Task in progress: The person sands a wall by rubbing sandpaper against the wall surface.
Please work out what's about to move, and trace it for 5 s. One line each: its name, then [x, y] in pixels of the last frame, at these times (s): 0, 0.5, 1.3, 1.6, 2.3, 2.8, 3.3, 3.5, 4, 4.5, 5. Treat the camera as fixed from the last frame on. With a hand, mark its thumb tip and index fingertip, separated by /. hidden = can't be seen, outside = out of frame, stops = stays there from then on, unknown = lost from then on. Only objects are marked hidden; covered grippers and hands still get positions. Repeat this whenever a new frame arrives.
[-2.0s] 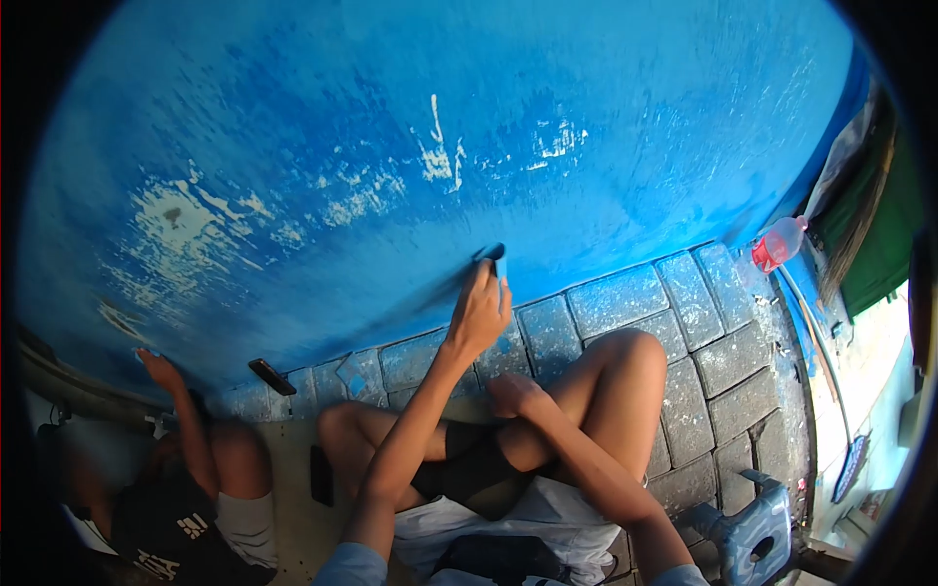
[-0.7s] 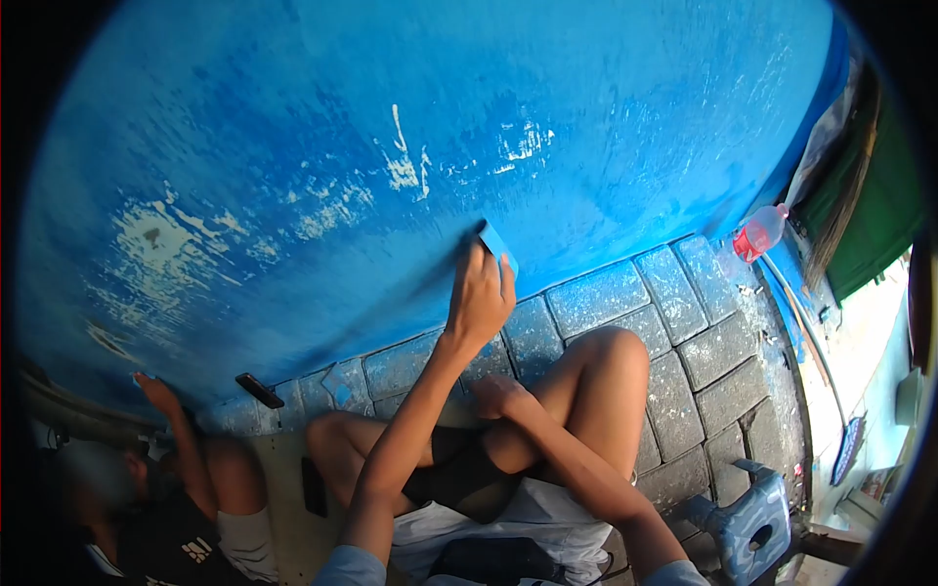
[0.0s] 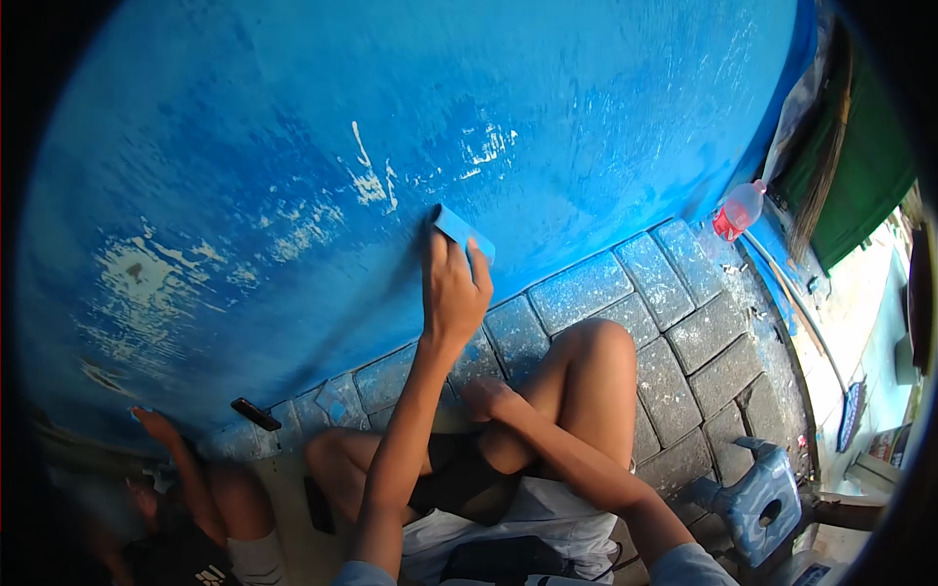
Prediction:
blue sandpaper sheet: [462, 234] [486, 247] [452, 343] [412, 368] [427, 383] [440, 390] [448, 408] [450, 404] [529, 301] [493, 224] [528, 216]
left hand: [473, 244]/[467, 237] [495, 257]/[488, 243] [453, 351]/[451, 345] [408, 376]/[416, 375] [422, 392]/[434, 391] [426, 394]/[424, 382] [431, 410]/[427, 394] [438, 409]/[435, 394] [413, 385]/[405, 369] [425, 390]/[414, 372] [450, 404]/[439, 397]
right hand: [472, 408]/[471, 403] [476, 409]/[470, 404] [469, 405]/[467, 397] [466, 403]/[472, 386] [426, 380]/[431, 362] [439, 374]/[455, 389] [469, 354]/[459, 402] [434, 395]/[467, 402] [534, 303]/[556, 294] [473, 244]/[487, 207] [504, 231]/[527, 196]

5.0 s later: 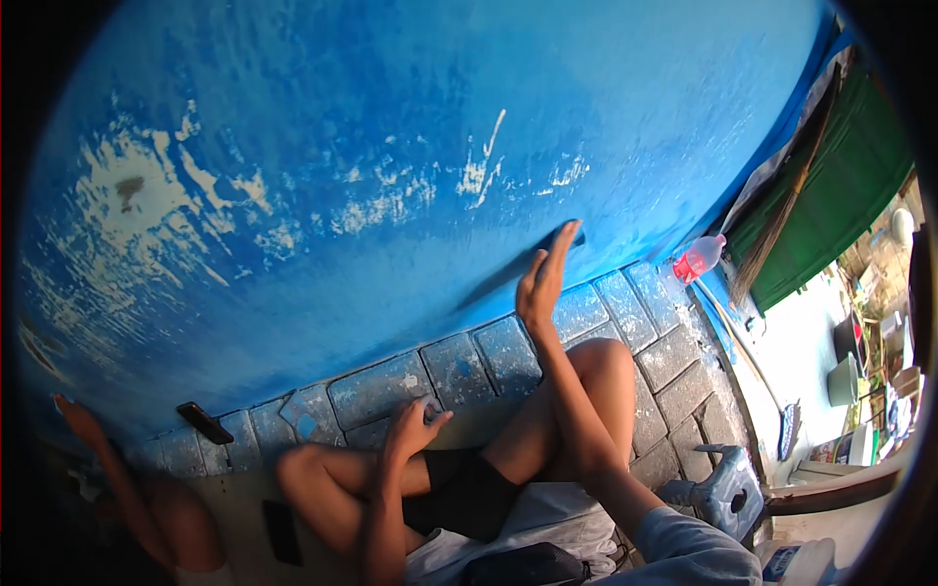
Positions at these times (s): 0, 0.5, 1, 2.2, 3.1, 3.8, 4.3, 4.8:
blue sandpaper sheet: [569, 240] [564, 246] [548, 248] [554, 234] [551, 244] [554, 239] [541, 239] [546, 235]
left hand: [450, 418]/[435, 412] [454, 432]/[442, 413] [447, 428]/[434, 415] [438, 417]/[425, 415] [438, 401]/[428, 401] [443, 403]/[432, 403] [442, 405]/[432, 405] [434, 405]/[424, 406]
right hand: [545, 250]/[570, 223] [543, 256]/[569, 230] [529, 263]/[554, 234] [534, 254]/[553, 222] [529, 265]/[550, 233] [534, 261]/[552, 227] [526, 262]/[544, 226] [529, 259]/[542, 225]

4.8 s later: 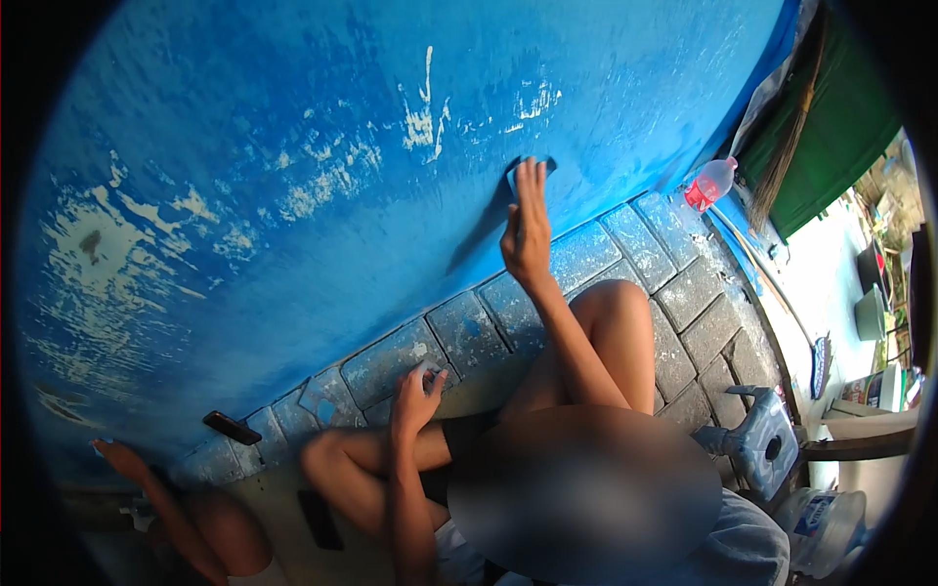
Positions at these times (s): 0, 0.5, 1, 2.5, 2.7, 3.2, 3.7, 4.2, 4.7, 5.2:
blue sandpaper sheet: [528, 176] [520, 180] [520, 179] [523, 181] [567, 172] [563, 172] [549, 166] [502, 171] [506, 159] [616, 58]
right hand: [514, 204]/[521, 165] [507, 210]/[513, 170] [515, 209]/[518, 167] [515, 209]/[525, 170] [544, 192]/[565, 160] [545, 192]/[565, 157] [532, 192]/[546, 154] [498, 205]/[498, 161] [501, 197]/[502, 149] [598, 86]/[613, 46]

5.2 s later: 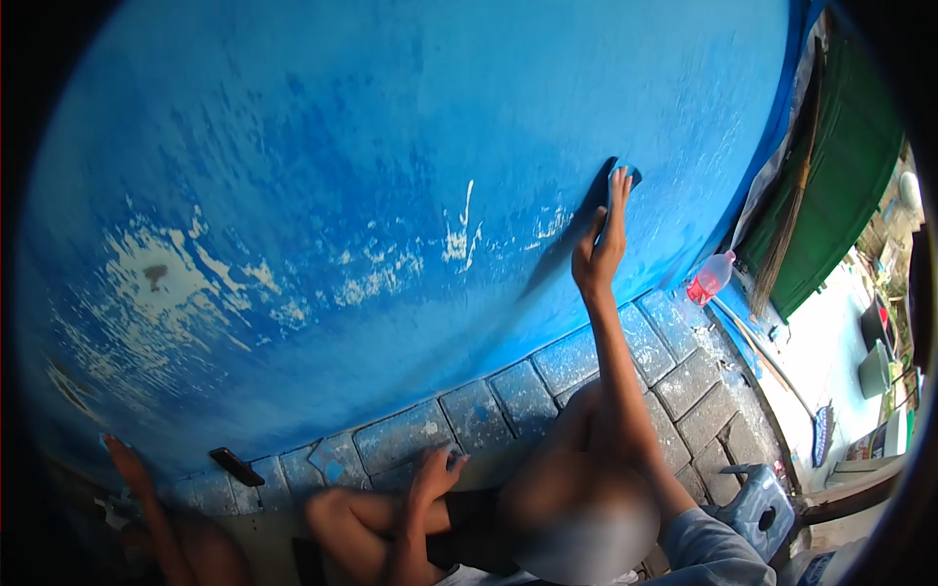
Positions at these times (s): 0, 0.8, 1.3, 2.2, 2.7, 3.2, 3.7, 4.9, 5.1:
blue sandpaper sheet: [620, 183] [621, 167] [617, 172] [644, 189] [650, 197] [648, 194] [645, 192] [628, 178] [650, 191]
right hand: [604, 208]/[618, 172] [602, 205]/[617, 160] [605, 213]/[619, 173] [624, 215]/[642, 185] [633, 220]/[648, 192] [632, 217]/[648, 188] [630, 219]/[646, 187] [614, 219]/[629, 175] [635, 219]/[652, 184]

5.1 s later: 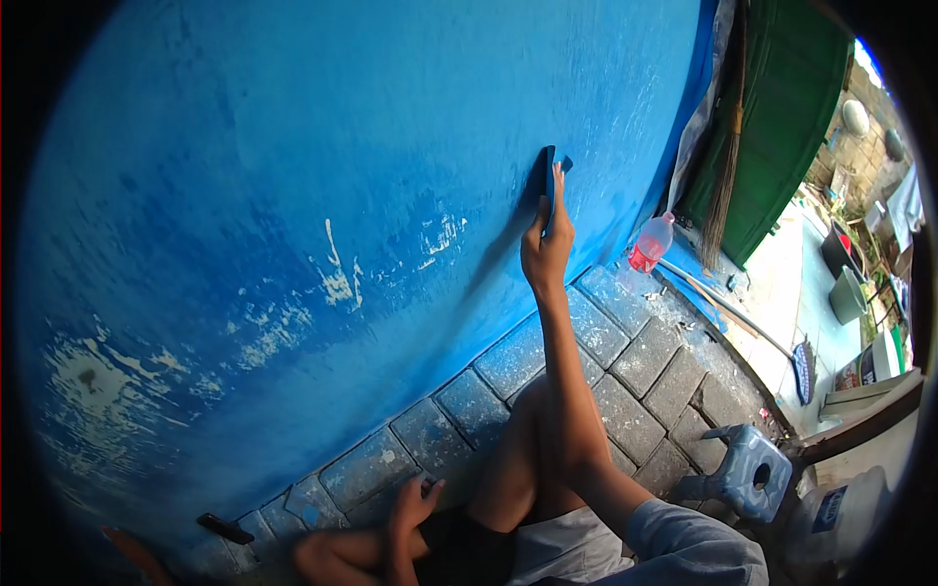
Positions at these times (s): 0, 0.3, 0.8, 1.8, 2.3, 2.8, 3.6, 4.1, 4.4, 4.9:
blue sandpaper sheet: [554, 171] [497, 172] [498, 172] [522, 179] [538, 183] [557, 194] [522, 188] [547, 190] [528, 184] [511, 167]
right hand: [543, 206]/[554, 164] [498, 223]/[499, 170] [501, 232]/[498, 174] [519, 221]/[525, 177] [530, 223]/[541, 178] [541, 227]/[555, 193] [514, 227]/[526, 187] [533, 226]/[548, 190] [519, 227]/[527, 182] [505, 223]/[510, 167]

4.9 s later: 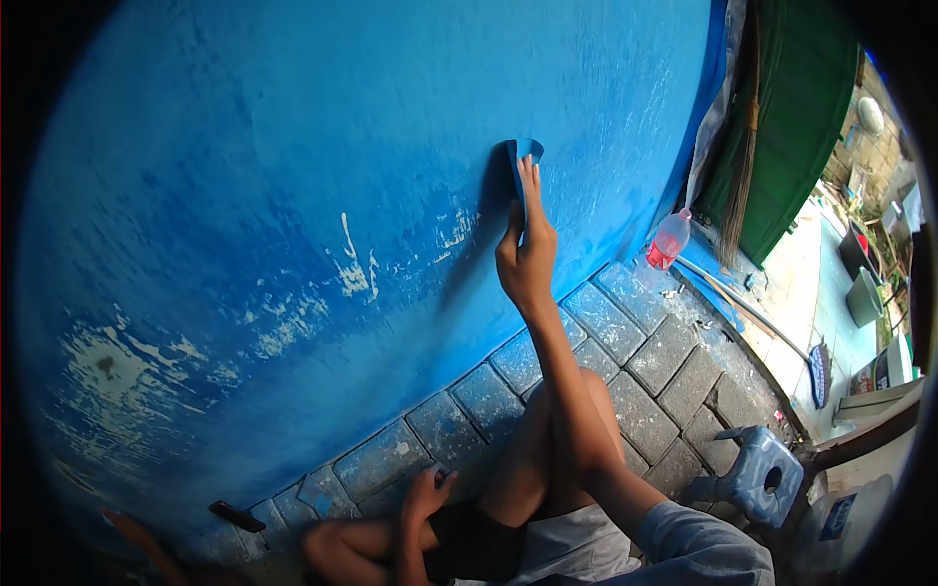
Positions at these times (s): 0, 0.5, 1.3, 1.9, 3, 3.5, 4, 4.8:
blue sandpaper sheet: [523, 163] [531, 166] [524, 173] [506, 173] [502, 170] [500, 169] [535, 171] [517, 169]
right hand: [519, 218]/[522, 162] [524, 216]/[531, 166] [519, 222]/[531, 176] [507, 229]/[513, 177] [504, 225]/[506, 174] [501, 233]/[499, 174] [529, 218]/[538, 172] [517, 225]/[521, 172]

